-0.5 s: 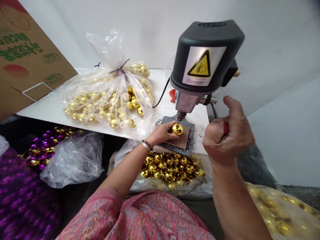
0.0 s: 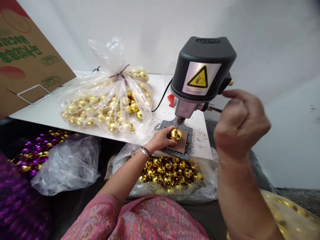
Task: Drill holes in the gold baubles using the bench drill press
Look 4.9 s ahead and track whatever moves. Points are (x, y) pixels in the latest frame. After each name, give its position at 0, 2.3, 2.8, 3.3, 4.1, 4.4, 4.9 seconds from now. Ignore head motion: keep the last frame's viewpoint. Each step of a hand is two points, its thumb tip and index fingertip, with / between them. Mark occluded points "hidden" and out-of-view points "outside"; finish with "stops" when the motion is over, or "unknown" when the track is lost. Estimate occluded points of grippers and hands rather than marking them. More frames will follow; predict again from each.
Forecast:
drill press lever with red knob: (222, 112) hidden (225, 101) (228, 90) (226, 89) (225, 89) (221, 112)
gold bauble: hidden (143, 139) (150, 141) (158, 140) (173, 133) (175, 134) (175, 134)
left hand: (176, 143)/(177, 130) (133, 131)/(144, 132) (147, 137)/(150, 137) (161, 142)/(160, 138) (176, 140)/(174, 129) (177, 142)/(177, 129) (177, 142)/(178, 130)

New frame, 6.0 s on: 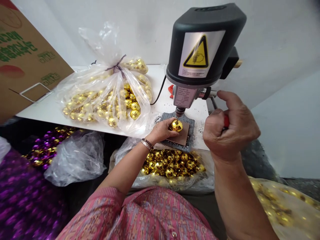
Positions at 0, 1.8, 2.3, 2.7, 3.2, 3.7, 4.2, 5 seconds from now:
drill press lever with red knob: (223, 118) (225, 97) (233, 76) (232, 71) (231, 73) (231, 83) (232, 111) (217, 112)
gold bauble: (135, 114) (136, 113) (146, 124) (167, 123) (173, 124) (176, 125) stops
left hand: (178, 134)/(179, 123) (139, 117)/(135, 112) (146, 122)/(148, 124) (171, 125)/(168, 123) (177, 129)/(174, 119) (179, 133)/(179, 121) stops
right hand: (220, 114)/(216, 93) (248, 84)/(228, 71) (245, 38)/(228, 48) (247, 33)/(243, 47) (254, 28)/(228, 46) (257, 45)/(230, 47) (226, 105)/(222, 83) (218, 119)/(211, 102)

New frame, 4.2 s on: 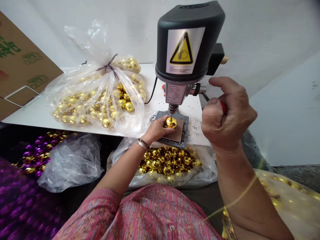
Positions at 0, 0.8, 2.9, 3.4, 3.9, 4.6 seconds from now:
drill press lever with red knob: (219, 105) (206, 107) hidden (222, 64) (218, 69) (224, 99)
gold bauble: hidden hidden (138, 117) (164, 121) (171, 123) (171, 123)
left hand: (174, 130)/(173, 119) (174, 130)/(173, 121) (141, 120)/(140, 111) (168, 122)/(165, 120) (173, 128)/(171, 118) (174, 130)/(173, 120)
right hand: (214, 100)/(209, 79) (207, 114)/(200, 98) unknown

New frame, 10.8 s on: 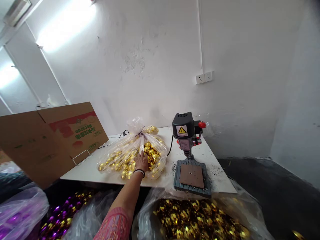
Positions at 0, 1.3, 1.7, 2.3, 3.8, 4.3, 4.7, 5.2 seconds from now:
gold bauble: hidden outside outside outside (177, 173) (187, 167) (189, 167) (191, 169)
left hand: (147, 163)/(148, 156) outside outside outside (179, 171)/(177, 173) (191, 170)/(188, 164) (194, 170)/(190, 164) (195, 175)/(189, 165)

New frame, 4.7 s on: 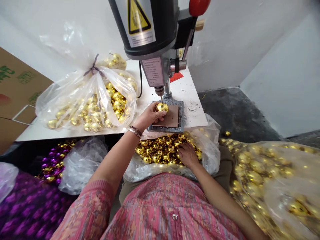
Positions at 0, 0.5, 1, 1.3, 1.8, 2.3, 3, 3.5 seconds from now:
drill press lever with red knob: (195, 17) (195, 17) (195, 17) (195, 17) (194, 50) (186, 70) (188, 80) (187, 65)

